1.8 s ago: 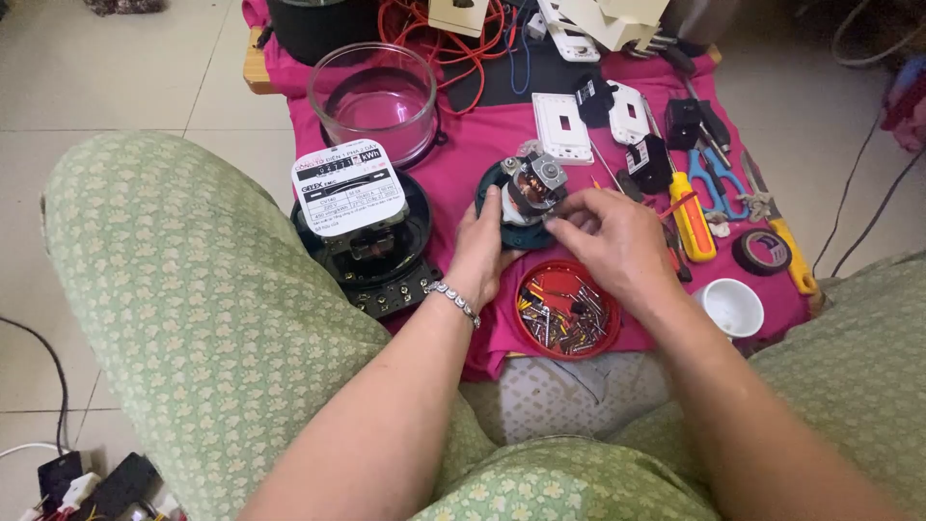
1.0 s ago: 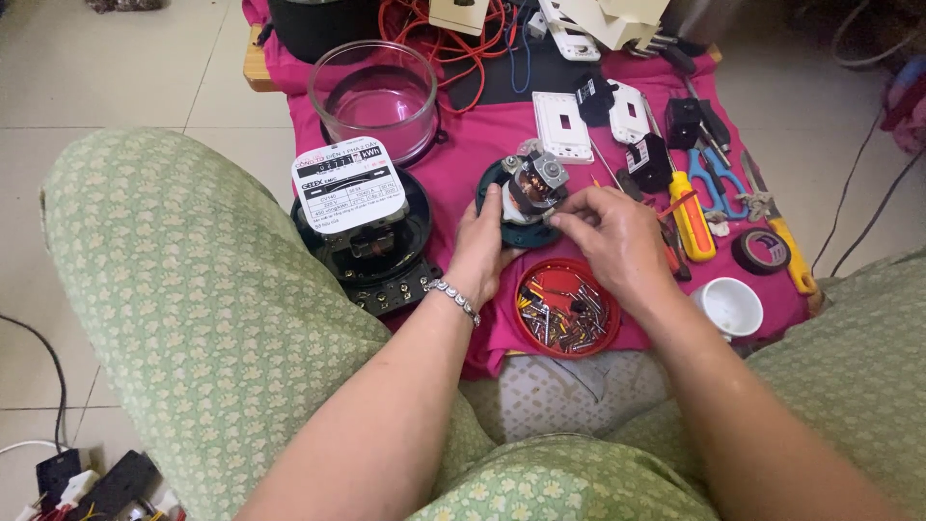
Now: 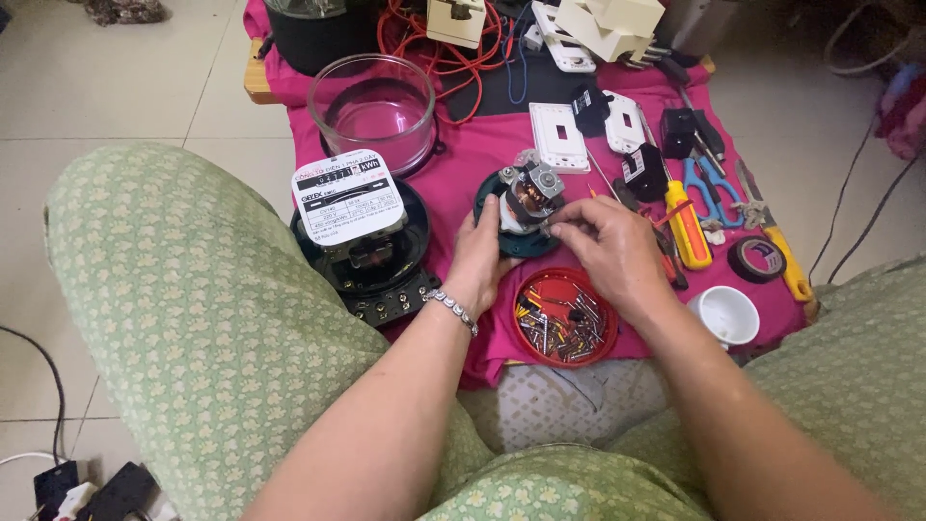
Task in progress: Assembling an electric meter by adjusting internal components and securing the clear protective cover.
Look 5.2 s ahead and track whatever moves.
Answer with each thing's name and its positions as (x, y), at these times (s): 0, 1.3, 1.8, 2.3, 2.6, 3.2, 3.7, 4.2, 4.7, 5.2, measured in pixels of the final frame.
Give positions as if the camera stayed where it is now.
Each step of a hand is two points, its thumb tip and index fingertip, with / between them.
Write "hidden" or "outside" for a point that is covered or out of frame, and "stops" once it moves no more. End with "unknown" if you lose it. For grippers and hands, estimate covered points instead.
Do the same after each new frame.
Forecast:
small motor on a round dark green base: (527, 201) (524, 202) (521, 201) (521, 199) (520, 197) (520, 181) (538, 179) (544, 182) (524, 193) (496, 185)
left hand: (493, 189)/(499, 201) (490, 193)/(498, 203) (487, 192)/(497, 203) (486, 192)/(499, 204) (486, 192)/(497, 203) (479, 178)/(489, 182) (499, 176)/(504, 173) (506, 139)/(505, 180) (521, 162)/(486, 192) (499, 163)/(453, 192)
right hand: (557, 235)/(556, 225) (550, 231)/(556, 225) (552, 232)/(552, 223) (554, 229)/(552, 220) (551, 231)/(550, 220) (579, 200)/(579, 197) (593, 160)/(575, 184) (551, 210)/(586, 157) (531, 259)/(570, 160) (630, 238)/(639, 227)

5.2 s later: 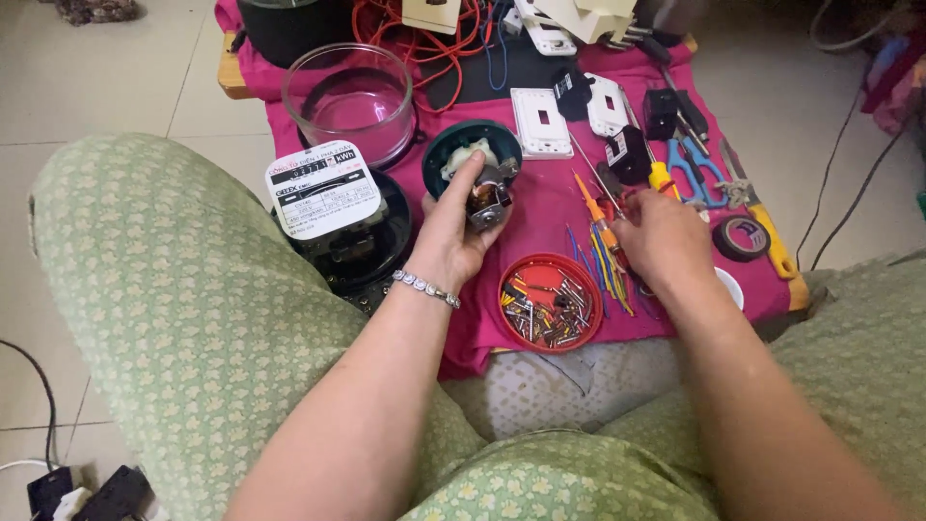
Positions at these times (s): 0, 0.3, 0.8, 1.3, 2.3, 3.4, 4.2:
small motor on a round dark green base: (477, 177) (471, 171) (460, 170) stops
long red-handled screwdriver: (613, 203) (624, 201) hidden (709, 353) (636, 363) (664, 324) hidden
left hand: (478, 154)/(436, 185) (470, 150)/(432, 180) (456, 148)/(424, 179) (459, 151)/(419, 184) (468, 155)/(430, 181) stops
right hand: (616, 226)/(625, 214) (634, 219)/(637, 211) (611, 243)/(599, 203) (589, 316)/(584, 265) (588, 299)/(578, 267) (592, 294)/(605, 285) (615, 264)/(594, 298)

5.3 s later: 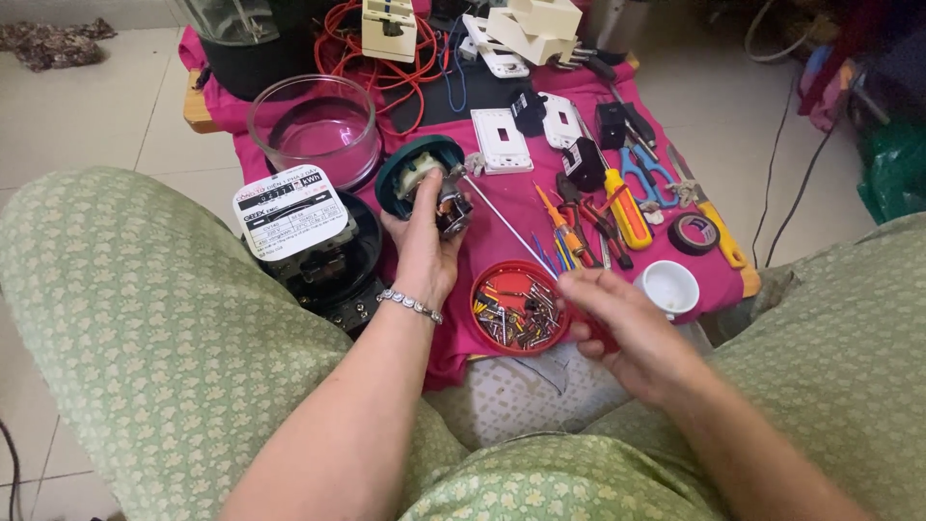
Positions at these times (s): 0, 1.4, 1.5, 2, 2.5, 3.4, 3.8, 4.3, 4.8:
left hand: (437, 172)/(393, 193) (439, 172)/(395, 196) (441, 172)/(397, 195) (442, 173)/(402, 194) stops
right hand: (563, 278)/(563, 282) (568, 275)/(560, 291) (574, 271)/(564, 292) (572, 277)/(559, 281) (568, 282)/(558, 274) (561, 286)/(557, 280) (578, 274)/(554, 279) (573, 282)/(557, 262) (552, 293)/(554, 271)

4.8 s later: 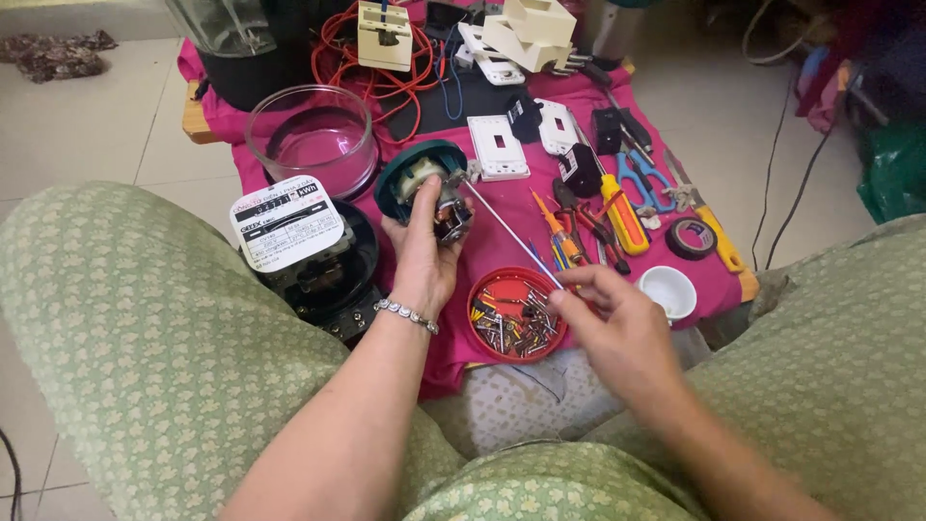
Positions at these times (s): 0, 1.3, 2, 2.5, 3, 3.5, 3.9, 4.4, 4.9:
small motor on a round dark green base: (431, 192) (442, 186) (482, 191) (504, 189) (531, 193) (498, 213) (454, 210) (451, 213) (449, 216)
long red-handled screwdriver: (544, 269) (541, 269) (542, 275) (545, 266) (606, 190) (559, 189) (557, 222) (556, 283) (560, 289)
left hand: (435, 177)/(400, 195) (445, 171)/(419, 189) (474, 174)/(451, 194) (485, 169)/(484, 169) (519, 182)/(488, 164) (495, 188)/(470, 188) (432, 184)/(429, 200) stops
right hand: (548, 298)/(549, 276) (583, 276)/(544, 269) (535, 210)/(515, 246) (543, 212)/(522, 224) (550, 215)/(582, 216) (505, 255)/(545, 237) (550, 254)/(550, 249) (565, 313)/(560, 278) (572, 317)/(566, 284)

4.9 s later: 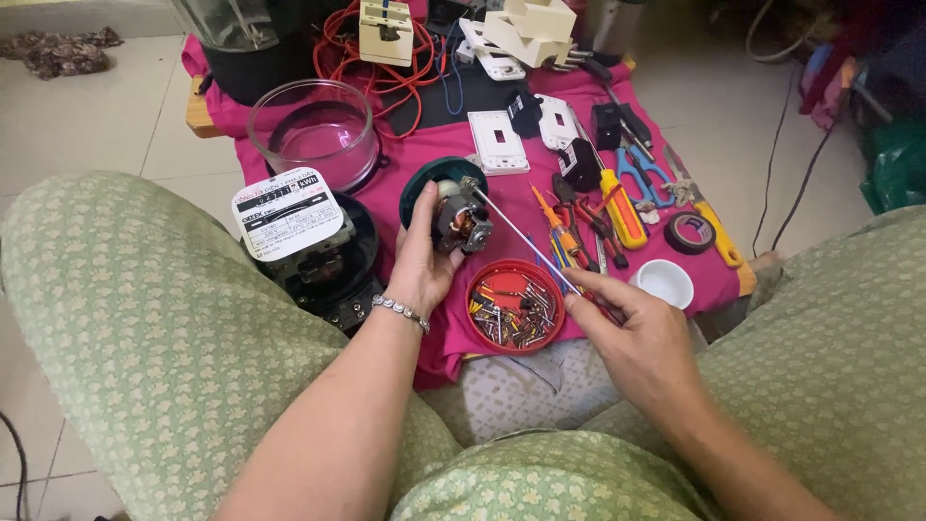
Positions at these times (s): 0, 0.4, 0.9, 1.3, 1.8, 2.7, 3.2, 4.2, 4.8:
long red-handled screwdriver: (561, 278) (567, 286) (568, 287) (573, 286) (579, 282) (580, 288) (583, 289) (575, 291) (572, 289)
right hand: (572, 306)/(567, 274) (588, 298)/(574, 285) (585, 299)/(578, 300) (586, 297)/(584, 295) (593, 296)/(591, 289) (587, 307)/(595, 298) (590, 311)/(593, 304) (591, 310)/(580, 309) (588, 306)/(576, 303)

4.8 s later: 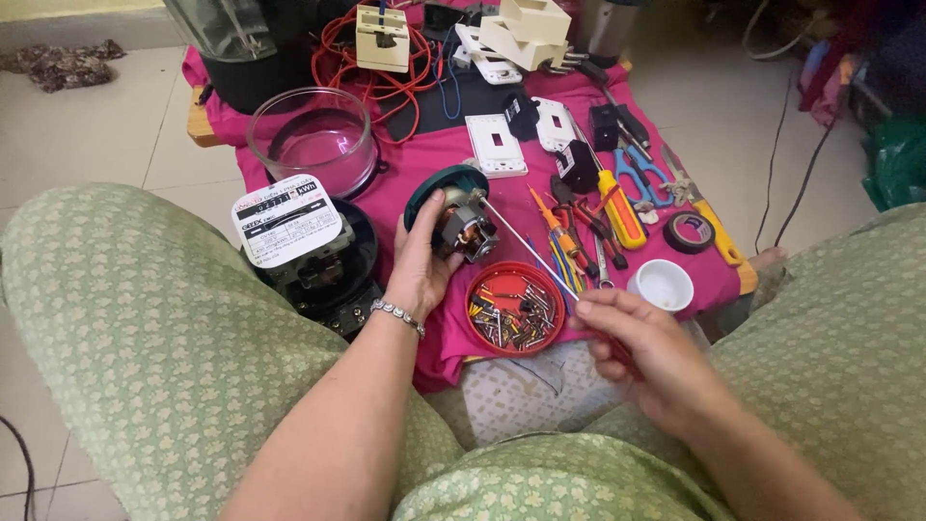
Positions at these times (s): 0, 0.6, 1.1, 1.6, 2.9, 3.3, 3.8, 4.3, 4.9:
small motor on a round dark green base: (456, 214) (456, 214) (455, 217) (456, 217) (460, 220) (460, 219) (462, 213) (463, 215) (433, 195)
long red-handled screwdriver: (569, 292) (569, 293) (567, 295) (569, 296) (573, 300) (571, 300) (569, 294) (571, 296) (576, 230)
left hand: (434, 198)/(435, 198) (436, 198)/(440, 196) (435, 199)/(444, 199) (436, 201)/(447, 198) (441, 201)/(449, 200) (439, 201)/(446, 200) (442, 196)/(453, 193) (444, 196)/(452, 196) (398, 178)/(424, 189)
right hand: (585, 309)/(573, 307) (577, 315)/(571, 304) (587, 305)/(576, 304) (602, 299)/(584, 298) (597, 299)/(562, 294) (575, 316)/(570, 285) (594, 307)/(565, 293) (592, 303)/(560, 292) (580, 267)/(570, 236)

